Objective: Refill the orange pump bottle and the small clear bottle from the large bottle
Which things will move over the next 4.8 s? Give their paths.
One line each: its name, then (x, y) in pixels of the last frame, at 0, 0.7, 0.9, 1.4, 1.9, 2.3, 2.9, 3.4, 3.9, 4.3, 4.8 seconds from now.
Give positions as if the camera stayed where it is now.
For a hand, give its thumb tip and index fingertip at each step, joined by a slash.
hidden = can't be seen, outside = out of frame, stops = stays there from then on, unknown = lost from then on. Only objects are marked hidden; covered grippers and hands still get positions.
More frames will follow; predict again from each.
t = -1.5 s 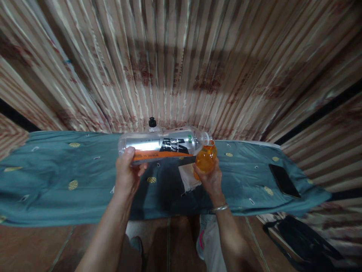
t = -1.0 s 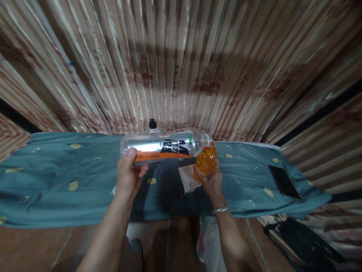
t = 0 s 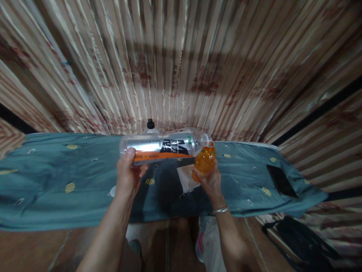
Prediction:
left hand: (137, 146)/(141, 152) (132, 147)/(141, 152) (134, 150)/(141, 153) (137, 153)/(139, 153) (133, 153)/(137, 153) stops

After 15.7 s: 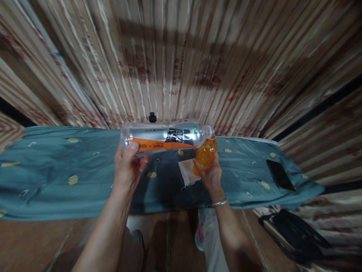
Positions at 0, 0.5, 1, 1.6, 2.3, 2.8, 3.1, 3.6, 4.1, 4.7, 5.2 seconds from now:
large clear bottle with silver and orange label: (166, 137) (166, 137) (166, 137) (166, 136) (169, 137) (171, 141) (174, 143) (178, 144) (178, 148) (173, 151) (156, 154)
left hand: (139, 140)/(138, 141) (139, 140)/(139, 140) (139, 140)/(139, 141) (139, 140)/(140, 141) (141, 141)/(143, 142) (147, 144)/(149, 144) (146, 142)/(152, 145) (150, 151)/(163, 151) (151, 157)/(169, 155) (147, 162)/(163, 160) (134, 164)/(151, 162)

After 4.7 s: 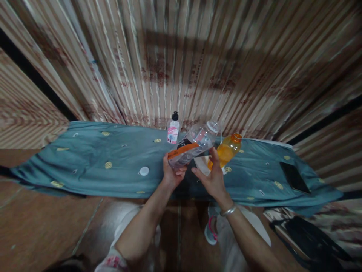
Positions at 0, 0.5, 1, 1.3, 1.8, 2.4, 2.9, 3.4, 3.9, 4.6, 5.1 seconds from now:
large clear bottle with silver and orange label: (193, 144) (179, 145) (166, 139) (160, 140) stops
orange translucent pump bottle: (226, 152) (226, 152) (226, 152) (226, 152) (226, 152) (226, 152) (224, 150) (213, 147) (200, 143) (191, 141) (192, 142)
left hand: (169, 153)/(183, 153) (158, 155)/(172, 153) (151, 152)/(155, 151) (150, 150)/(153, 150) (150, 154)/(153, 154) (186, 167)/(184, 168) (223, 167)/(211, 149) (225, 159)/(216, 149) (212, 155)/(205, 149) (202, 152)/(194, 146) (202, 153)/(195, 147)
right hand: (191, 167)/(210, 147) (168, 151)/(176, 149) (156, 147)/(167, 142) (151, 150)/(163, 142) (152, 153)/(168, 138) (230, 172)/(226, 174) (229, 146)/(226, 155) (222, 147)/(215, 150) (216, 162)/(215, 160) (205, 165)/(206, 161) (208, 164)/(205, 159)

